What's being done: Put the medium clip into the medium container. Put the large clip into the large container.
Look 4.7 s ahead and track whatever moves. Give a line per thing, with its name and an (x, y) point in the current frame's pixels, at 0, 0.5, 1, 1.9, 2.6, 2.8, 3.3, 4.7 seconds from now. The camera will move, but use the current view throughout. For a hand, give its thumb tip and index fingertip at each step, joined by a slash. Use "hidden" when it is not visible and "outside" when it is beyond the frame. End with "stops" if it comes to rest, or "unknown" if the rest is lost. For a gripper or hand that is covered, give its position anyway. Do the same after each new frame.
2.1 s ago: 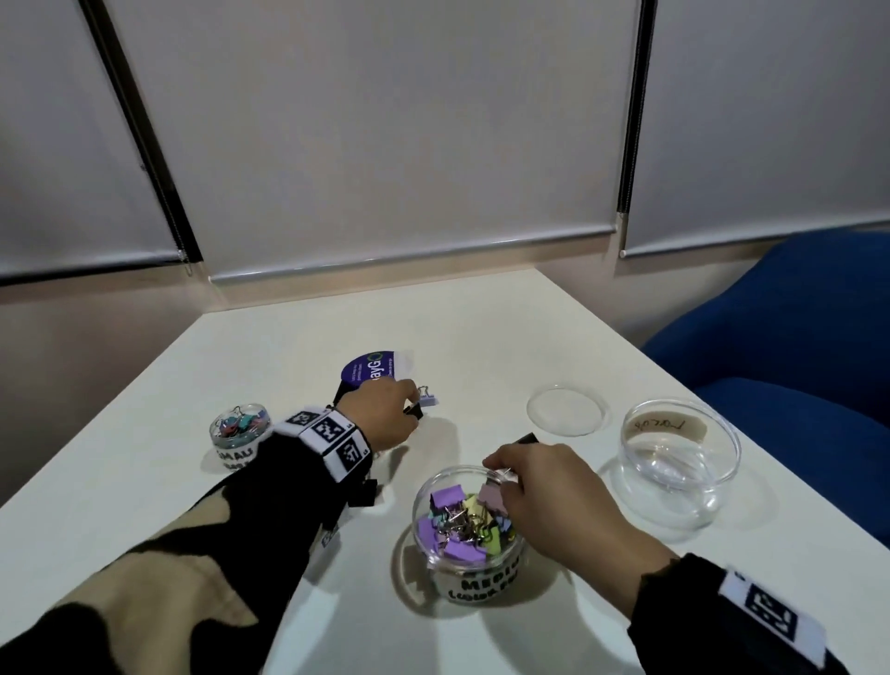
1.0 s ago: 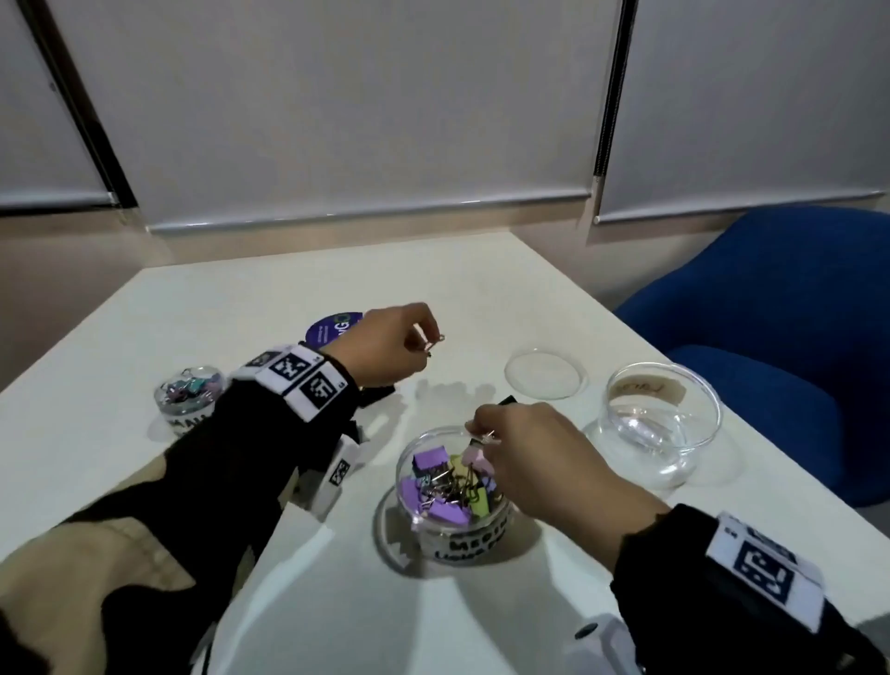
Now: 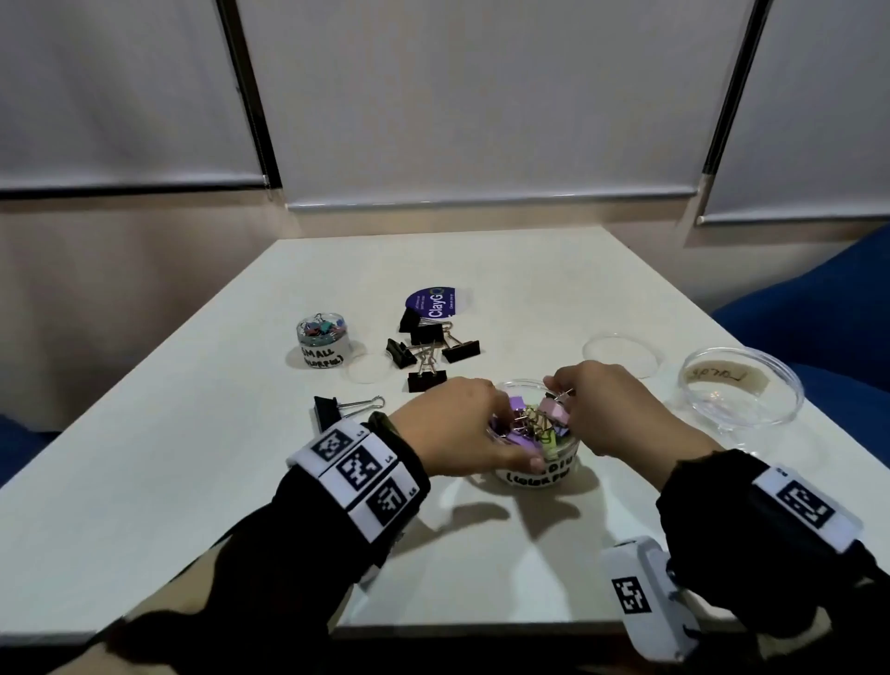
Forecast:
clear medium container of colorful clips: (535, 437) (538, 439) (525, 330) (518, 320) stops
clear large container: (737, 399) (737, 399) (737, 399) (737, 399) (755, 401) (724, 347) (517, 413) (522, 451)
large black binder clip: hidden hidden (570, 410) (570, 410) (570, 410) (570, 410) (570, 410) (518, 397)
left hand: (541, 463)/(512, 423) (557, 474)/(524, 385) (546, 359)/(519, 279) (639, 332)/(636, 306) (698, 411)/(702, 402) (690, 373)/(672, 349) (537, 442)/(476, 419) (533, 493)/(495, 388)
right hand: (543, 401)/(546, 382) (567, 408)/(541, 387) (646, 464)/(635, 454) (624, 466)/(629, 448) (632, 464)/(613, 433) (625, 471)/(618, 449) (637, 482)/(661, 470) (506, 431)/(511, 386)

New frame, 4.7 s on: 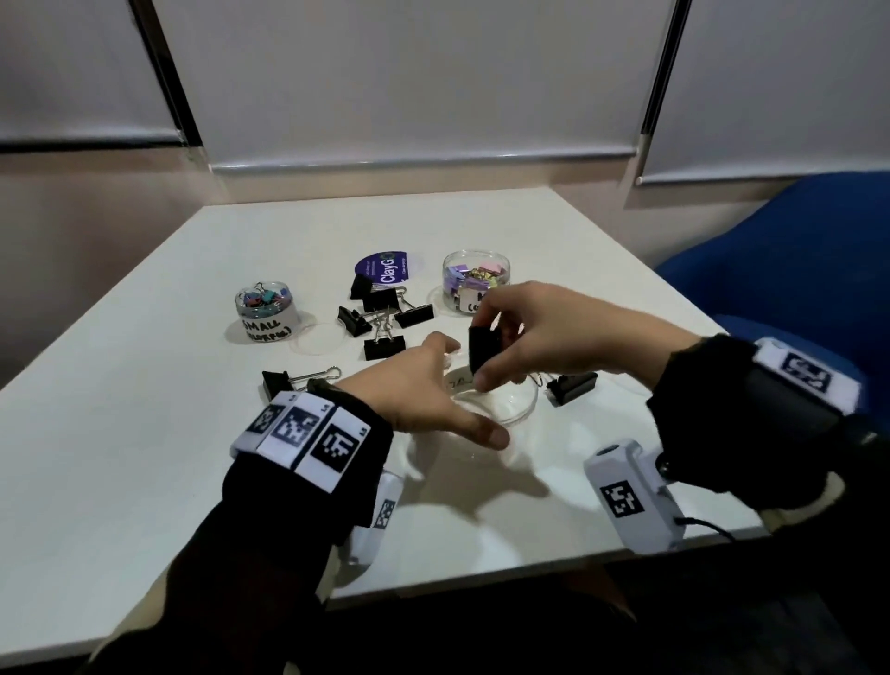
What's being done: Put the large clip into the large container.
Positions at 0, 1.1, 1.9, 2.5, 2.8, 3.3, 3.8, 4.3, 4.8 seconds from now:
clear large container: (489, 404) (489, 394) (505, 395) (514, 402) stops
large black binder clip: (484, 349) (474, 339) (495, 399) (495, 399) (495, 399) (495, 399) (495, 399) hidden hidden
large black binder clip: (572, 387) (572, 387) (568, 386) (561, 386) (544, 337) (493, 387) (525, 418) stops
large black binder clip: (535, 336) (535, 336) (535, 336) (535, 336) (535, 336) (535, 336) (535, 336) (521, 344) (569, 325)
left hand: (504, 443)/(458, 346) (504, 427)/(474, 343) (540, 416)/(500, 332) (510, 444)/(524, 344) (514, 446)/(512, 342) (513, 448)/(509, 352) (516, 451)/(509, 349) (514, 459)/(498, 351) (517, 455)/(498, 346)
right hand: (473, 385)/(475, 340) (458, 361)/(458, 329) (585, 414)/(572, 373) (565, 406)/(553, 369) (560, 346)/(551, 327) (504, 396)/(518, 401) (590, 375)/(540, 340) (544, 389)/(506, 356) (578, 339)/(556, 323)

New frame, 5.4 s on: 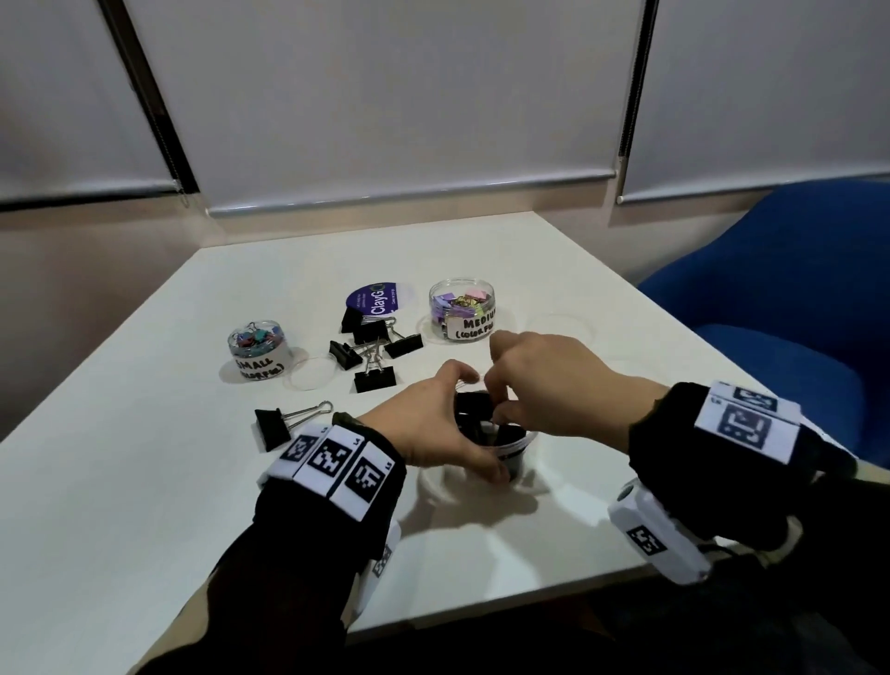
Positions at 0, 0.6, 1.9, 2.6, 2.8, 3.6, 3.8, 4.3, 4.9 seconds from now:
large black binder clip: (273, 427) (273, 427) (460, 387) (487, 420) (488, 425) hidden hidden hidden hidden
large black binder clip: (375, 379) (375, 379) (375, 379) (375, 379) (375, 379) (407, 360) (416, 355) (442, 339) (509, 410)
left hand: (502, 475)/(481, 379) (498, 476)/(483, 387) (487, 399)/(468, 381) (488, 421)/(439, 443) (490, 422)/(443, 441) (396, 384)/(392, 369) (386, 404)/(394, 394) (449, 290)/(451, 297) (477, 462)/(452, 364)
right hand: (495, 407)/(491, 401) (474, 433)/(474, 419) (505, 379)/(481, 373) (531, 374)/(484, 371) (529, 371)/(484, 369) (516, 383)/(486, 366) (527, 385)/(488, 367) (458, 350)/(457, 294) (523, 418)/(465, 427)

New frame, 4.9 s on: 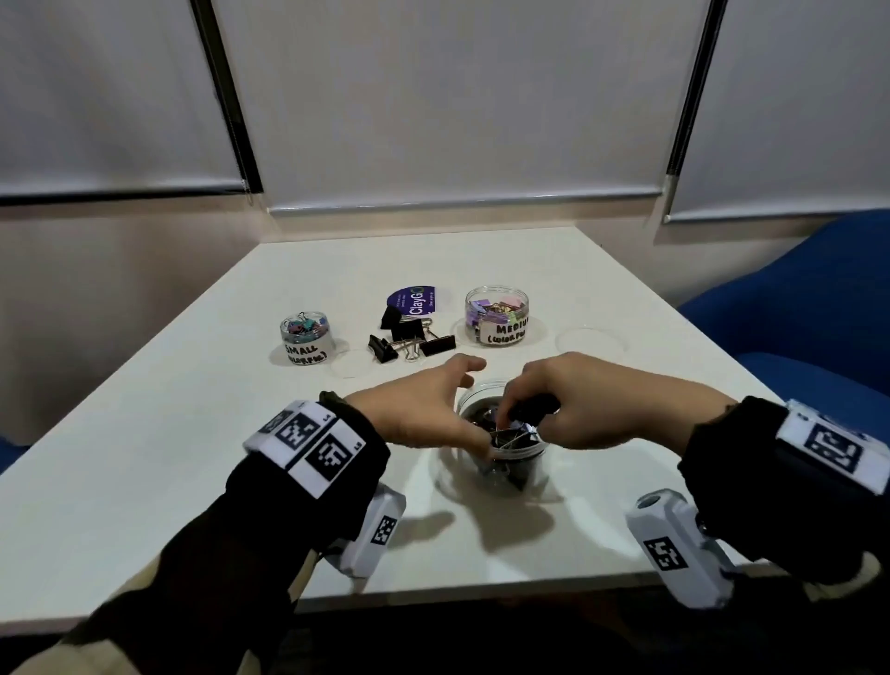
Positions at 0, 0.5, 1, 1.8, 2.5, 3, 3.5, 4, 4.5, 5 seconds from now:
clear large container: (502, 437) (507, 439) (508, 428) (516, 422) (512, 429) (519, 435) (522, 434) (509, 426) (512, 429) (515, 431)
large black binder clip: (382, 349) (382, 349) (390, 349) (405, 360) (467, 347) (488, 405) hidden hidden hidden hidden
large black binder clip: (407, 330) (407, 330) (407, 330) (407, 330) (407, 330) (407, 330) (407, 330) (433, 337) (438, 353) (423, 358)
left hand: (499, 456)/(483, 364) (511, 468)/(508, 373) (381, 360)/(387, 333) (397, 374)/(409, 354) (452, 344)/(447, 343) (512, 420)/(496, 410) (524, 409)/(495, 431) (424, 355)/(431, 341) (427, 369)/(440, 336) (426, 382)/(424, 362)
right hand: (546, 419)/(491, 422) (527, 426)/(529, 447) (501, 424)/(499, 375) (510, 427)/(504, 376) (505, 439)/(508, 362) (505, 445)/(498, 387) (509, 462)/(507, 374) (499, 453)/(496, 343) (502, 466)/(505, 348) (506, 470)/(508, 345)

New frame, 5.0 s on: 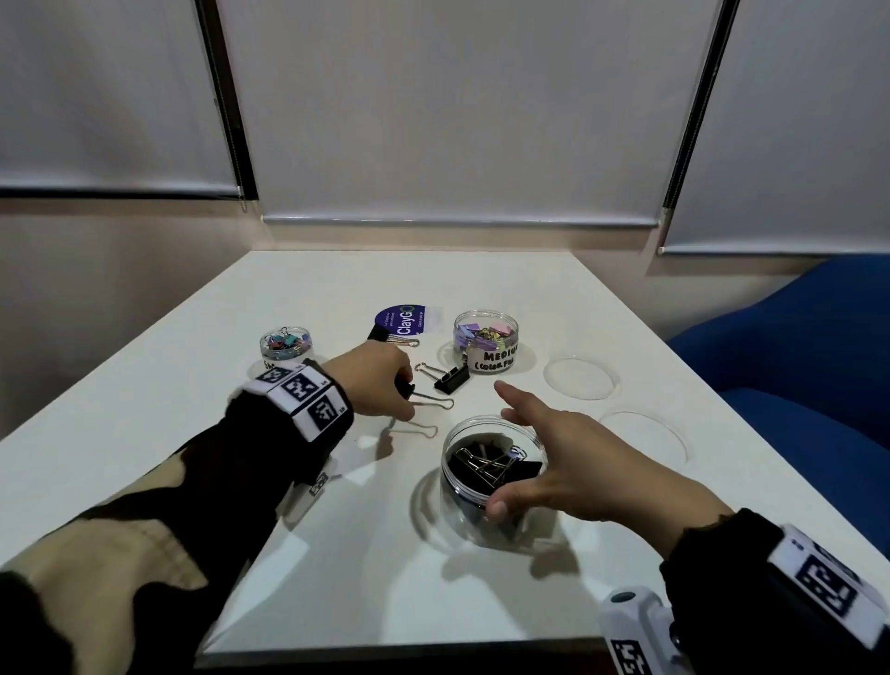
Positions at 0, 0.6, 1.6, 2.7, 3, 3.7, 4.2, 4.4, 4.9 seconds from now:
large black binder clip: (403, 387) (497, 439) (482, 438) (482, 438) (482, 438) hidden hidden hidden hidden
large black binder clip: (452, 379) hidden (464, 375) (436, 381) (486, 371) (493, 439) (483, 430) stops
left hand: (407, 410)/(407, 387) (477, 441)/(527, 412) (446, 388)/(460, 382) (447, 394)/(446, 377) (494, 390)/(491, 348) (466, 451)/(481, 439) (481, 439)/(496, 422) (455, 426)/(472, 415) (454, 425)/(456, 417)
right hand: (483, 516)/(493, 378) (506, 541)/(506, 371) (498, 461)/(501, 427) (492, 468)/(512, 404) (489, 471)/(505, 403) (491, 472)/(506, 403) (497, 467)/(492, 442) (496, 467)/(493, 445) (484, 471)/(496, 450)

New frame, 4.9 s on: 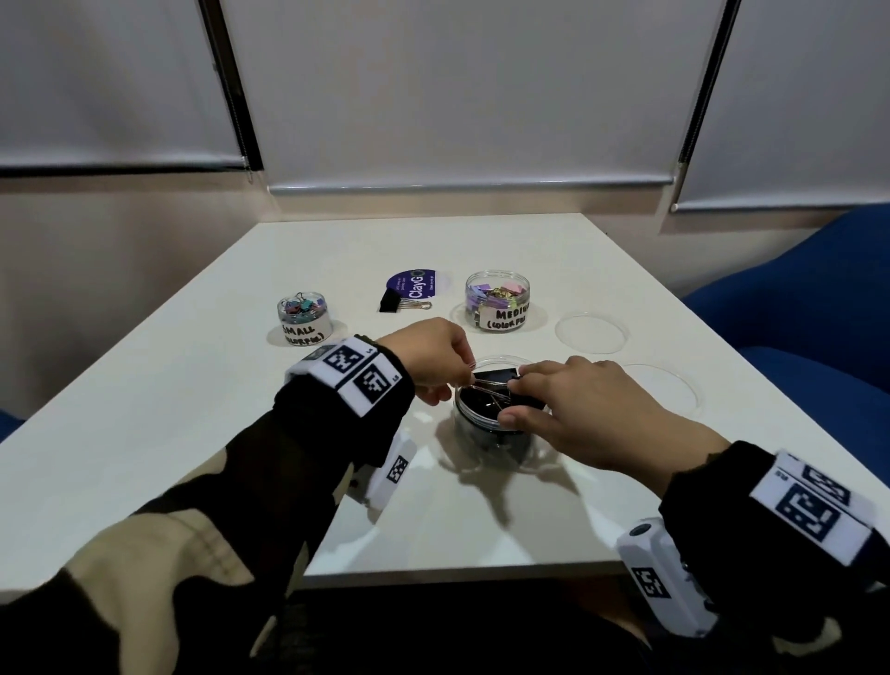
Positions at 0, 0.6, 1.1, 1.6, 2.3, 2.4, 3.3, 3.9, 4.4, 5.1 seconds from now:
clear large container: (498, 415) (506, 408) (506, 398) (506, 390) (506, 387) (506, 389) stops
large black binder clip: (389, 302) (389, 302) (394, 299) (398, 296) (416, 321) (418, 321) (521, 358) (518, 364) (514, 374) (496, 377)
left hand: (469, 376)/(471, 369) (487, 375)/(470, 369) (438, 326)/(414, 320) (387, 316)/(398, 298) (416, 334)/(409, 326) (423, 335)/(411, 333) (543, 372)/(488, 381) (511, 374)/(483, 380) (508, 377)/(489, 374) (467, 377)/(481, 369)
right hand: (500, 415)/(511, 398) (516, 414)/(513, 362) (505, 424)/(504, 323) (498, 416)/(502, 320) (502, 421)/(504, 308) (503, 420)/(506, 306) (509, 432)/(508, 309) (507, 428)/(508, 315) (505, 418)/(505, 374) (490, 389)/(492, 363)

